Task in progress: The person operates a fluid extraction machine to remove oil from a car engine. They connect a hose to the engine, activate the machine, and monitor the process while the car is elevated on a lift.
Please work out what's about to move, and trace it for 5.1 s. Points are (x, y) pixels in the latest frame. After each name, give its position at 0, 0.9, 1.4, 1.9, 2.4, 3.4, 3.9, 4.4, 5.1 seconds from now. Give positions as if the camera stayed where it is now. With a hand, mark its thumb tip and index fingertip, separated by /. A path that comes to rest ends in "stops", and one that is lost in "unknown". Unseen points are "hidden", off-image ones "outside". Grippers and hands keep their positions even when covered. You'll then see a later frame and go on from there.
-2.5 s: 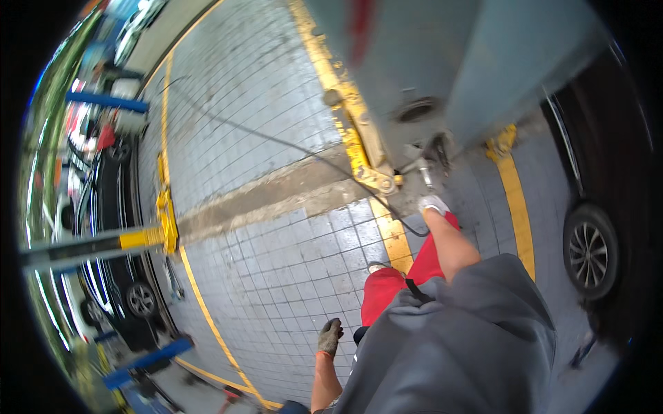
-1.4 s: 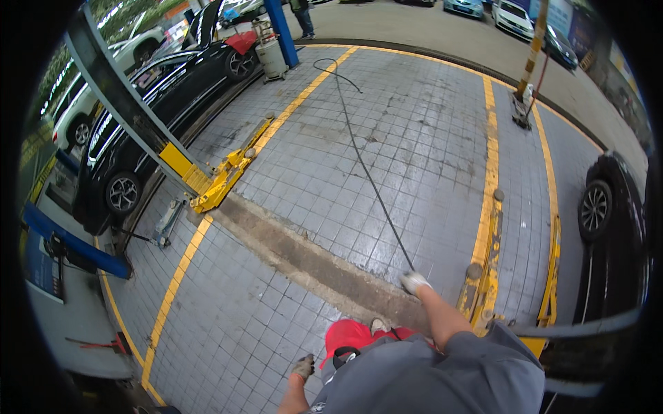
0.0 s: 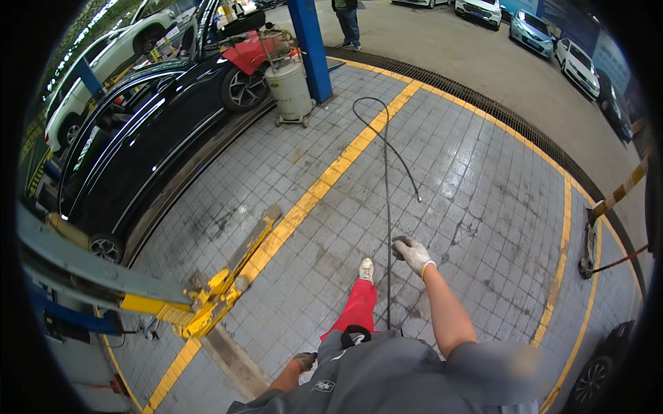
black air hose with metal coupler: (386, 171) (386, 171) (392, 171) (383, 125) (340, 42) (336, 48) (317, 21) (316, 0) (311, 37)
left hand: (319, 356)/(315, 360) (328, 239)/(328, 247) (323, 233)/(322, 245) (337, 199)/(334, 213) (322, 51)/(320, 53) (339, 62)/(332, 66) (305, 4)/(304, 12) outside (278, 24)/(278, 30)
right hand: (397, 243)/(395, 246) (419, 191)/(422, 198) (418, 215)/(423, 216) (411, 151)/(411, 154) (318, 36)/(315, 43) (343, 35)/(338, 43) (329, 31)/(320, 37) (315, 12)/(308, 16) (306, 5)/(302, 9)

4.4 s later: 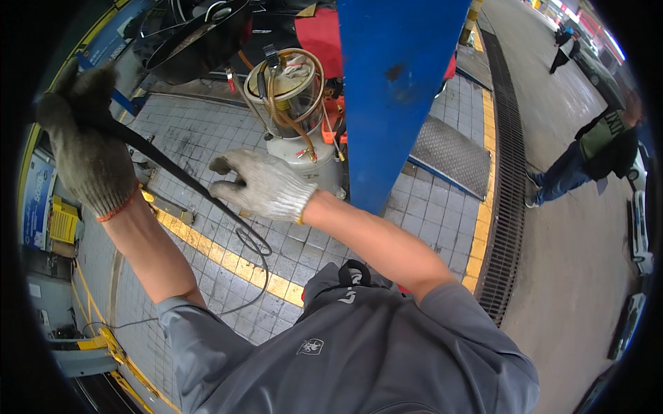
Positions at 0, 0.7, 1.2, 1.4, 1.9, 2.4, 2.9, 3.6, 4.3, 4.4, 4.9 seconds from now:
black air hose with metal coupler: (186, 178) (312, 171) (332, 63) (342, 61) (378, 49) (381, 4) (363, 3) outside (317, 25) (315, 32) (253, 73)
left hand: (44, 113)/(82, 61) (281, 71)/(288, 79) (267, 129)/(265, 133) (252, 166)/(252, 169) (298, 280)/(300, 278) (437, 152)/(432, 163) (395, 67)/(384, 72) (290, 49)/(279, 58) (280, 84)/(272, 86) (285, 79)/(277, 81) (289, 68)/(282, 78)
right hand: (215, 190)/(223, 167) (464, 69)/(450, 68) (372, 34)/(362, 51) (351, 40)/(343, 58) (393, 25)/(394, 38) outside outside outside (261, 7)/(247, 20) (260, 18)/(247, 31) (257, 76)/(250, 81)

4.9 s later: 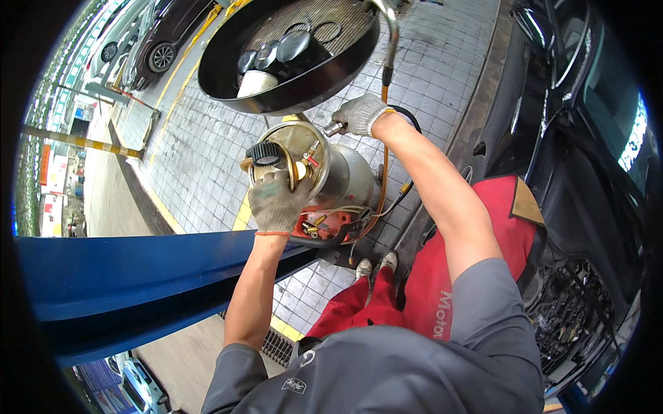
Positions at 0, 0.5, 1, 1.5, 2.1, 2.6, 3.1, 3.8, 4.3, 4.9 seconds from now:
black air hose with metal coupler: (410, 117) (405, 159) (391, 151) (384, 164) (391, 158) (392, 129) stops
left hand: (307, 182)/(285, 176) (315, 182)/(288, 160) (318, 181)/(296, 176) (319, 183)/(297, 178) (318, 176)/(295, 171) (292, 248)/(289, 245) (309, 215)/(308, 212) (325, 209)/(315, 209) (325, 239)/(312, 238) (324, 239)/(310, 236)
right hand: (340, 132)/(342, 122) (344, 123)/(336, 123) (326, 148)/(334, 131) (314, 135)/(318, 126) (310, 127)/(327, 123) (375, 197)/(381, 190) (387, 259)/(391, 254) (381, 256)/(386, 252) (528, 323)/(520, 328) (535, 317)/(526, 318)

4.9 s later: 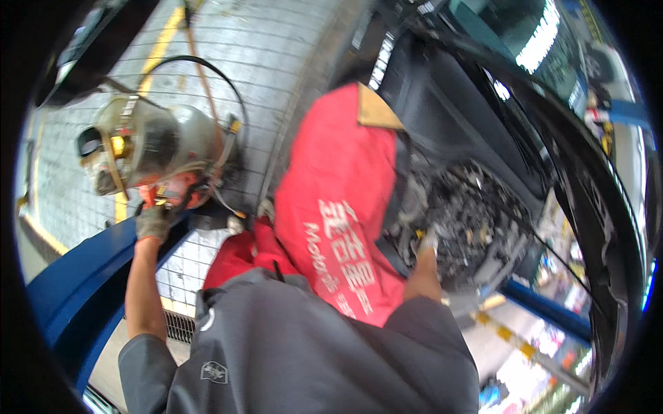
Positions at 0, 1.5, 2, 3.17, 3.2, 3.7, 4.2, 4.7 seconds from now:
oil dipstick with yellow handle: (421, 236) (520, 339) (523, 405) (73, 63) (74, 64) (84, 63) hidden hidden
left hand: (175, 209)/(164, 211) (176, 203)/(166, 201) (184, 203)/(171, 204) (184, 238)/(180, 234) (184, 237)/(180, 233) (166, 205)/(164, 206) (167, 194)/(162, 195) (173, 185)/(167, 187)
right hand: (433, 227)/(423, 229) (543, 328)/(528, 324) (534, 399)/(525, 400) (95, 62)/(111, 47) (90, 66)/(113, 45) (81, 73)/(107, 42) (81, 59)/(101, 49) (79, 42)/(117, 28)

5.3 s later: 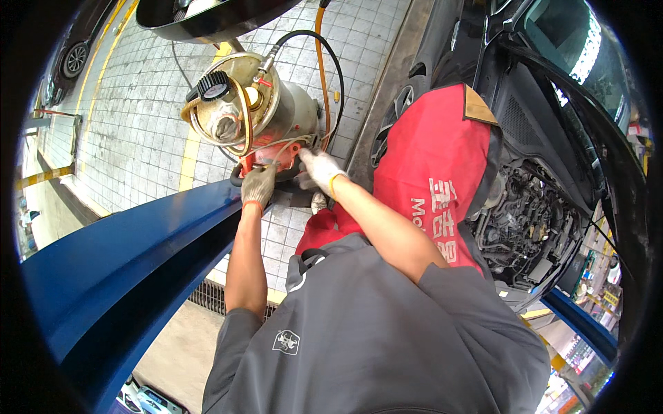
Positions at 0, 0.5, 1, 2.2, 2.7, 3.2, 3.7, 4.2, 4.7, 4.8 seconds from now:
translucent suction tube with brass fitting: (288, 143) (283, 158) (281, 193) (376, 232) (373, 263) (364, 243) (337, 228) (341, 227) (340, 236) (344, 248)
left hand: (272, 164)/(268, 174) (267, 200)/(277, 217) (286, 155)/(290, 158) (322, 151)/(328, 153) (313, 157)/(317, 162) (300, 183)/(319, 186) (276, 153)/(297, 166) (175, 107)/(197, 115) (109, 111)/(139, 99) (99, 118)/(132, 99)
right hand: (300, 149)/(302, 157) (273, 186)/(284, 196) (282, 213)/(299, 218) (419, 329)/(412, 324) (433, 339)/(434, 331) (437, 302)/(434, 298) (414, 288)/(417, 283) (455, 286)/(456, 287) (468, 277)/(464, 285) (468, 277)/(464, 287)

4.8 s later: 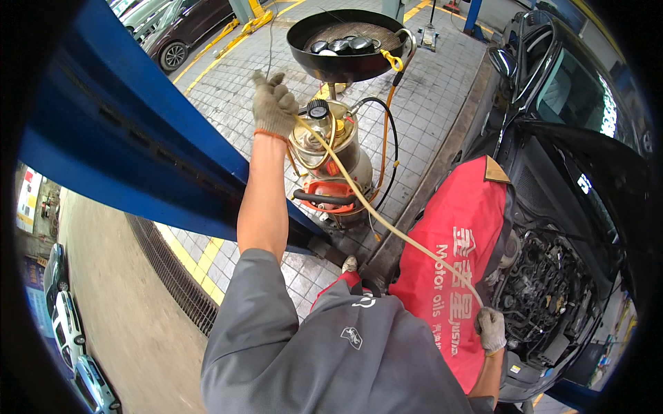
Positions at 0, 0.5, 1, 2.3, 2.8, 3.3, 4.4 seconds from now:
translucent suction tube with brass fitting: (381, 219) (378, 228) (383, 230) (402, 221) (391, 225) (432, 273) (472, 299)
left hand: (254, 74)/(281, 78) (228, 97)/(280, 67) (212, 132)/(323, 78) (369, 144)/(383, 167) (292, 89)/(305, 101) (318, 100)/(327, 110) (467, 220)/(469, 237)
right hand: (482, 310)/(478, 325) (474, 305)/(469, 317) (477, 295)/(472, 305) (418, 263)/(410, 268) (463, 322)/(462, 330) (501, 344)/(506, 345) (459, 332)/(467, 316)

